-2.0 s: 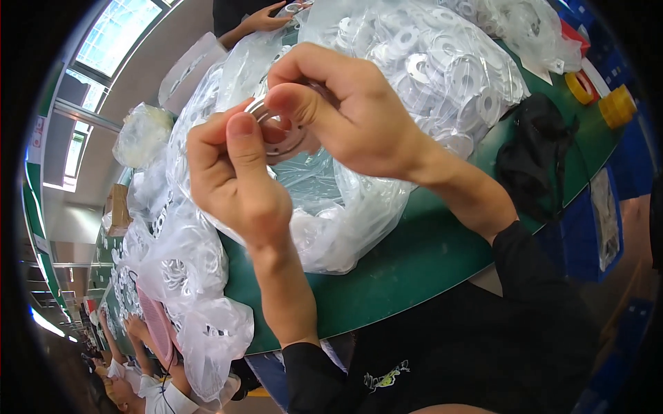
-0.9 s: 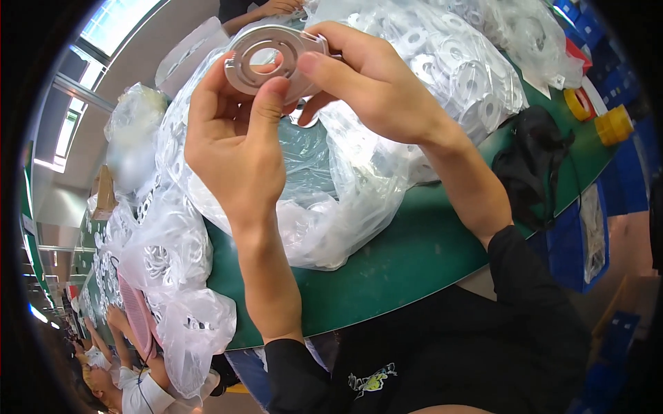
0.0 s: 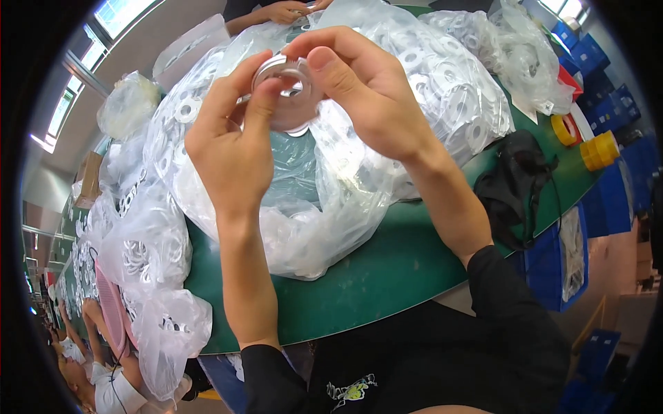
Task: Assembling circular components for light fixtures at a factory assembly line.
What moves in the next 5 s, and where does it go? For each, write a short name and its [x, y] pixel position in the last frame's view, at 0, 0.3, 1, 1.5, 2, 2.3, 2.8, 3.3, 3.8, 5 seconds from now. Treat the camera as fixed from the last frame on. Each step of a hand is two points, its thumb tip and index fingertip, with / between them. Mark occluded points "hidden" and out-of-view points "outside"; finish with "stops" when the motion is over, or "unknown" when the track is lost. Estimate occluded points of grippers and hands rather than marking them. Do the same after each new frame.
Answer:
white plastic disc assembly: [286, 93] [306, 94] [310, 95] [279, 70] [268, 75] [267, 100] [300, 119] [302, 86] [272, 127] hidden
left hand: [277, 82]/[259, 58] [288, 90]/[261, 59] [266, 90]/[267, 69] [285, 92]/[269, 74] [278, 90]/[250, 63] [287, 92]/[246, 55] [254, 111]/[264, 94] [269, 105]/[278, 82] [296, 143]/[275, 79] [219, 403]/[210, 403]
right hand: [309, 63]/[295, 55] [319, 51]/[288, 59] [325, 53]/[303, 50] [304, 85]/[300, 67] [295, 88]/[296, 83] [307, 106]/[297, 105] [321, 94]/[310, 89] [321, 61]/[308, 67] [348, 113]/[274, 98] [297, 125]/[292, 106]

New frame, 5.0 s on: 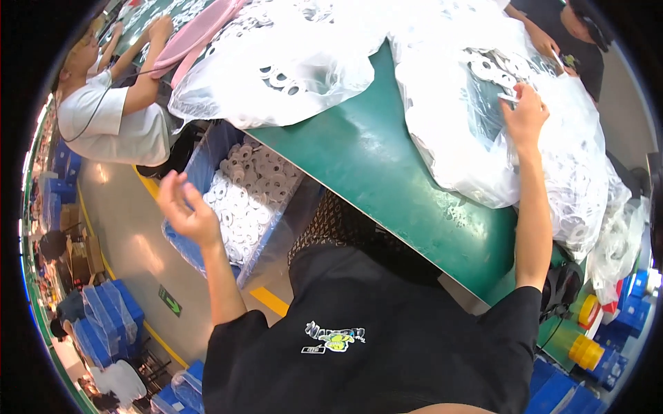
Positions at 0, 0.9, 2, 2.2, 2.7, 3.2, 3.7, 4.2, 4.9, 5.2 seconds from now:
white plastic disc housing: [509, 98] [630, 150] [567, 93] [569, 87] [551, 99] [564, 130] [548, 123] [596, 134] [581, 100] [578, 98]
thin white plastic ring: hidden hidden hidden hidden hidden hidden hidden [578, 119] [578, 104] [575, 105]
left hand: [189, 192]/[181, 183] [242, 76]/[242, 48] [555, 89]/[559, 72] [557, 66]/[556, 47] [544, 76]/[554, 46] [299, 22]/[294, 17] outside [564, 115]/[592, 119] [573, 79]/[580, 77] [575, 80]/[581, 73]
right hand: [499, 101]/[511, 90] [634, 159]/[630, 136] [574, 108]/[575, 103] [584, 112]/[591, 102] [558, 106]/[549, 97] [569, 138]/[562, 133] [552, 134]/[542, 126] [599, 135]/[592, 122] [582, 109]/[578, 96] [572, 112]/[575, 100]

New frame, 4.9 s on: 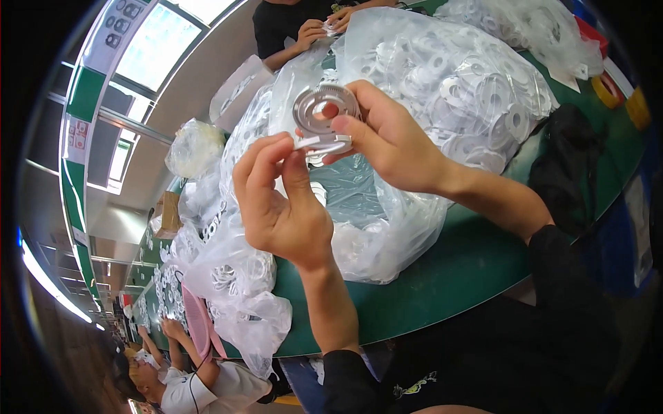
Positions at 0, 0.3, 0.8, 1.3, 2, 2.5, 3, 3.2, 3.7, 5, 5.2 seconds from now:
white plastic disc housing: [326, 114] [319, 131] [328, 136] [327, 135] [349, 164] [353, 171] [341, 154] [335, 145] [350, 146] [350, 139] [351, 123]
left hand: [289, 148]/[283, 140] [289, 147]/[277, 136] [289, 150]/[288, 129] [290, 148]/[285, 127] [315, 155]/[323, 171] [320, 155]/[327, 155] [312, 145]/[318, 142] [310, 145]/[312, 135] [308, 145]/[318, 136] [313, 140]/[319, 130] [319, 121]/[326, 112]
right hand: [336, 122]/[323, 113] [335, 152]/[323, 136] [340, 160]/[326, 140] [347, 116]/[329, 129] [344, 143]/[344, 151] [341, 151]/[347, 155] [333, 133]/[343, 144] [338, 122]/[340, 142] [344, 136]/[349, 136] [344, 124]/[330, 118] [345, 106]/[335, 104]

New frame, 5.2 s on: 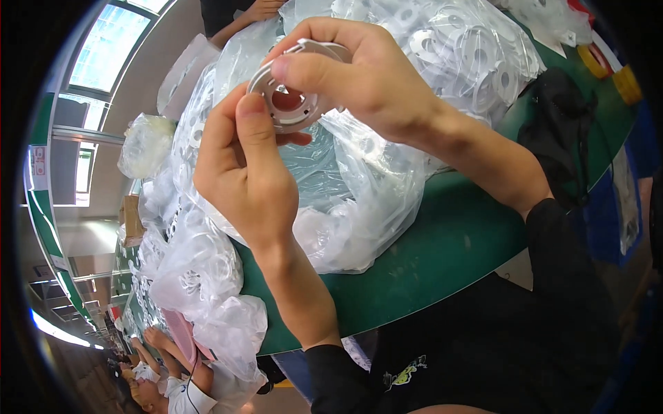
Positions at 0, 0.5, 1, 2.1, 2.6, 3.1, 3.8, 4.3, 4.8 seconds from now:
white plastic disc housing: [293, 91] [303, 109] [303, 88] [286, 114] [304, 110] [271, 124] [260, 96] [259, 103] [270, 133]
left hand: [248, 94]/[261, 81] [258, 92]/[250, 73] [267, 97]/[265, 90] [243, 108]/[268, 113] [255, 117]/[271, 133] [221, 126]/[235, 124] [282, 119]/[282, 106] [259, 126]/[246, 104] [237, 138]/[234, 109]
right hand: [280, 68]/[271, 69] [274, 91]/[275, 80] [296, 20]/[271, 47] [282, 52]/[259, 71] [278, 69]/[277, 85] [286, 104]/[286, 99] [289, 101]/[280, 92] [280, 105]/[274, 81] [289, 110]/[288, 126]

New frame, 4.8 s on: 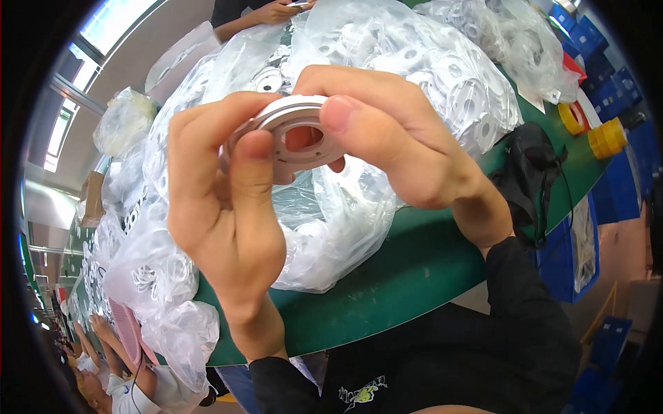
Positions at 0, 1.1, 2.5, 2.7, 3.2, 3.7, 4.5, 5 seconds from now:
white plastic disc housing: [295, 135] [288, 157] [323, 136] [336, 133] [284, 101] [287, 103] [288, 114] [264, 210]
left hand: [261, 131]/[261, 100] [263, 157]/[257, 98] [297, 129]/[286, 87] [294, 134]/[293, 97] [243, 100]/[245, 88] [283, 128]/[261, 107] [282, 127]/[250, 73] [253, 176]/[241, 169]
right hand: [328, 118]/[310, 132] [314, 145]/[289, 160] [333, 83]/[309, 131] [332, 75]/[320, 126] [295, 95]/[294, 99] [307, 113]/[306, 107] [318, 109]/[285, 103] [307, 229]/[259, 194]

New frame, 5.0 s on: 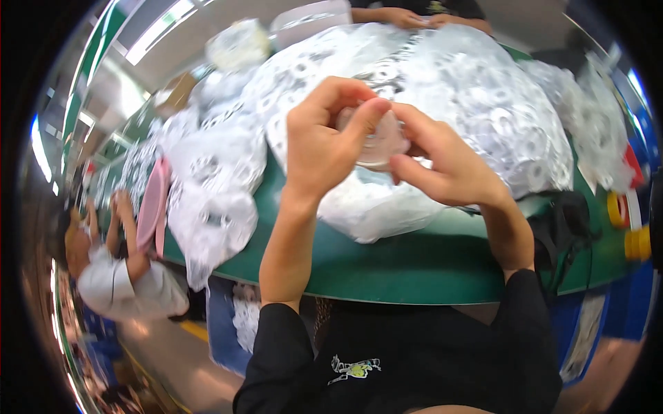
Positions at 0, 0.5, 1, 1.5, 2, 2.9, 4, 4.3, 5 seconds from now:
white plastic disc housing: [373, 135] [312, 274] [283, 330] hidden hidden hidden hidden hidden hidden
white plastic disc housing: hidden hidden hidden [376, 88] [422, 51] [414, 72] [389, 83] [390, 93] [415, 123]
small white plastic ring: hidden hidden hidden hidden hidden [213, 235] [387, 74] [388, 84] [410, 121]
left hand: [378, 109]/[371, 103] [311, 281]/[304, 271] [293, 333]/[289, 335] [212, 264]/[218, 259] [201, 223]/[195, 219] [200, 235]/[195, 229] [371, 81]/[368, 60] [383, 89]/[374, 71] [217, 167]/[217, 164]
right hand: [396, 161]/[373, 125] [344, 286]/[311, 264] [357, 128]/[339, 113] [375, 84]/[371, 82] [426, 42]/[386, 44] [424, 47]/[393, 54] [396, 70]/[386, 70] [399, 76]/[389, 73] [427, 113]/[418, 103]

